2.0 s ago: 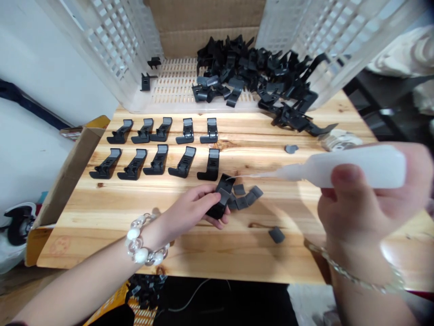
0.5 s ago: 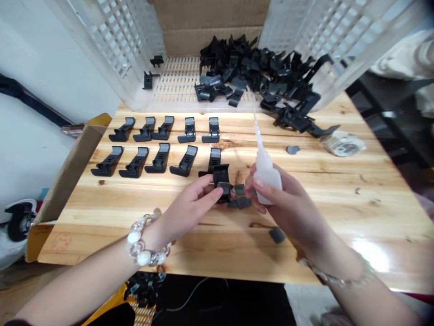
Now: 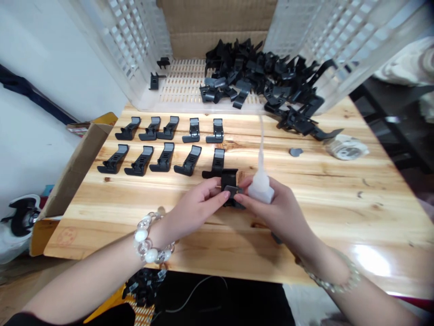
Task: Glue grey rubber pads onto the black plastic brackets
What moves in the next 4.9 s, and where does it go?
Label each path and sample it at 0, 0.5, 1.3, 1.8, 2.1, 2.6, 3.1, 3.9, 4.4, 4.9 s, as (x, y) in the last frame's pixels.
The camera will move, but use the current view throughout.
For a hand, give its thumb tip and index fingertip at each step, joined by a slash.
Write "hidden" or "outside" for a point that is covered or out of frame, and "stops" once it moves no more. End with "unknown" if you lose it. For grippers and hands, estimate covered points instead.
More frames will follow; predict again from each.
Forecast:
white glue bottle with long nozzle: (261, 186) (272, 181) (263, 192) (263, 189) (262, 193) (273, 183) (281, 175) (270, 178) (273, 179) (271, 182)
black plastic bracket: (229, 187) (232, 200) (232, 201) (235, 202) (236, 205) (224, 208) (221, 210) (217, 206) (220, 210) (219, 205)
grey rubber pad: (232, 191) (240, 187) (235, 189) (237, 190) (237, 192) (230, 192) (230, 195) (224, 190) (227, 194) (226, 190)
left hand: (234, 192)/(239, 184) (237, 200)/(246, 198) (236, 200)/(246, 199) (238, 205)/(246, 199) (239, 207)/(246, 199) (232, 190)/(231, 196) (231, 190)/(234, 198) (229, 185)/(230, 193) (231, 188)/(233, 194) (230, 186)/(229, 188)
right hand: (235, 194)/(242, 189) (246, 185)/(249, 185) (242, 193)/(246, 190) (241, 190)/(247, 191) (243, 194)/(248, 192) (244, 188)/(251, 187) (256, 177)/(262, 175) (248, 182)/(251, 172) (253, 181)/(250, 168) (249, 191)/(244, 174)

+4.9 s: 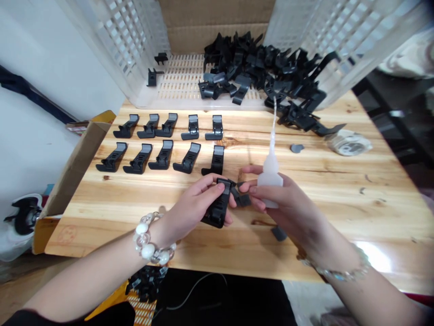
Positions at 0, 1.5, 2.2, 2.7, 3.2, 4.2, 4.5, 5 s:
white glue bottle with long nozzle: (271, 178) (283, 170) (295, 173) (287, 177) (315, 150) (250, 173) (259, 171) (273, 171)
black plastic bracket: (218, 203) (81, 162) (98, 201) (89, 204) stops
black plastic bracket: hidden hidden hidden hidden hidden (216, 159) (230, 176) (231, 177)
grey rubber pad: (225, 187) (72, 134) (102, 188) stops
left hand: (229, 184)/(229, 185) (87, 137)/(95, 127) (106, 196)/(88, 181) (170, 168)/(164, 147) (298, 130)/(306, 117) (217, 166)/(210, 144) (219, 175)/(223, 168) (229, 181)/(227, 181)
right hand: (248, 188)/(243, 171) (261, 179)/(262, 167) (267, 187)/(272, 175) (263, 187)/(266, 175) (290, 157)/(293, 151) (252, 186)/(245, 180) (249, 181)/(250, 178) (246, 184)/(254, 175)

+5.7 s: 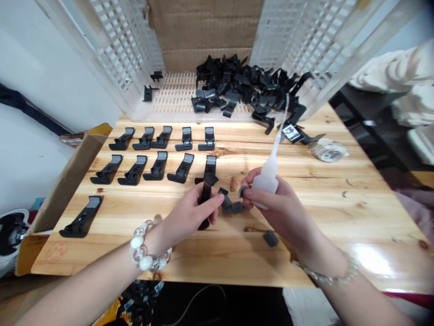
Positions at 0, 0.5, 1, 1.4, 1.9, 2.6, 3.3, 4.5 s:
white glue bottle with long nozzle: (267, 179) (266, 180) (258, 185) (260, 185) (258, 189) (256, 185) (254, 186) (251, 191)
black plastic bracket: (206, 197) (216, 201) (218, 201) (208, 195) (204, 195) (212, 195) (226, 197) (225, 198)
grey rubber pad: (243, 191) (243, 187) (233, 201) (233, 199) (227, 198) (228, 195) (228, 202) (227, 202)
left hand: (224, 192)/(215, 202) (228, 200)/(231, 199) (230, 202)/(231, 204) (230, 203)/(224, 201) (227, 203)/(221, 196) (227, 202)/(225, 190) (234, 211)/(239, 186) (232, 208)/(236, 185)
right hand: (243, 191)/(250, 182) (242, 190)/(249, 182) (235, 201)/(241, 194) (237, 200)/(240, 191) (234, 203)/(239, 194) (233, 195)/(239, 191) (230, 199)/(239, 191) (230, 201)/(236, 194)

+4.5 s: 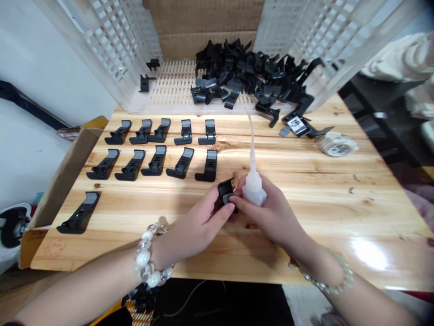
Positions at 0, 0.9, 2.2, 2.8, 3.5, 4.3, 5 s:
white glue bottle with long nozzle: (254, 187) (263, 172) (327, 158) (330, 164) (328, 166) (335, 168) (337, 177)
black plastic bracket: (227, 195) (220, 195) (219, 202) (223, 207) (224, 208) (222, 206) (221, 205)
grey rubber pad: (228, 198) (222, 196) (222, 200) (225, 205) (227, 209) (225, 205) (224, 202)
left hand: (234, 205)/(238, 181) (226, 192)/(232, 192) (227, 196)/(233, 200) (231, 203)/(233, 209) (232, 206)/(236, 210) (229, 202)/(232, 207) (230, 200)/(233, 205)
right hand: (231, 197)/(238, 190) (266, 157)/(269, 166) (321, 150)/(322, 149) (313, 159)/(328, 161) (312, 160)/(322, 160) (315, 162)/(330, 159) (311, 167)/(322, 163)

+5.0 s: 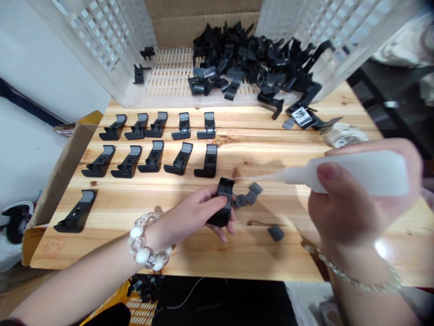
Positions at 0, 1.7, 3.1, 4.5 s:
white glue bottle with long nozzle: (353, 173) (368, 170) (271, 176) (254, 189)
black plastic bracket: (222, 202) (223, 199) (226, 196) (231, 201)
grey rubber pad: (224, 199) (225, 199) (238, 183) (232, 188)
left hand: (231, 197)/(234, 203) (232, 197)/(231, 203) (232, 198)/(238, 198) (236, 206)/(244, 197)
right hand: (322, 162)/(335, 157) (353, 155)/(354, 154) (241, 184)/(247, 182) (239, 190)/(243, 189)

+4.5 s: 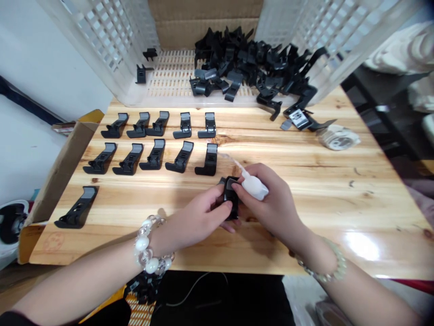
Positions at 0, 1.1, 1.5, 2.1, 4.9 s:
white glue bottle with long nozzle: (254, 186) (259, 178) (265, 171) (271, 171) (283, 141)
black plastic bracket: (231, 197) (230, 201) (223, 208) (221, 207) (110, 210)
grey rubber pad: (232, 185) (231, 189) (227, 193) (227, 192) (114, 198)
left hand: (235, 202)/(243, 194) (236, 197)/(240, 193) (229, 190)/(234, 195) (229, 188)/(231, 193) (109, 216)/(115, 201)
right hand: (238, 187)/(243, 185) (230, 189)/(243, 181) (241, 178)/(245, 179) (242, 178)/(249, 179) (276, 138)/(276, 131)

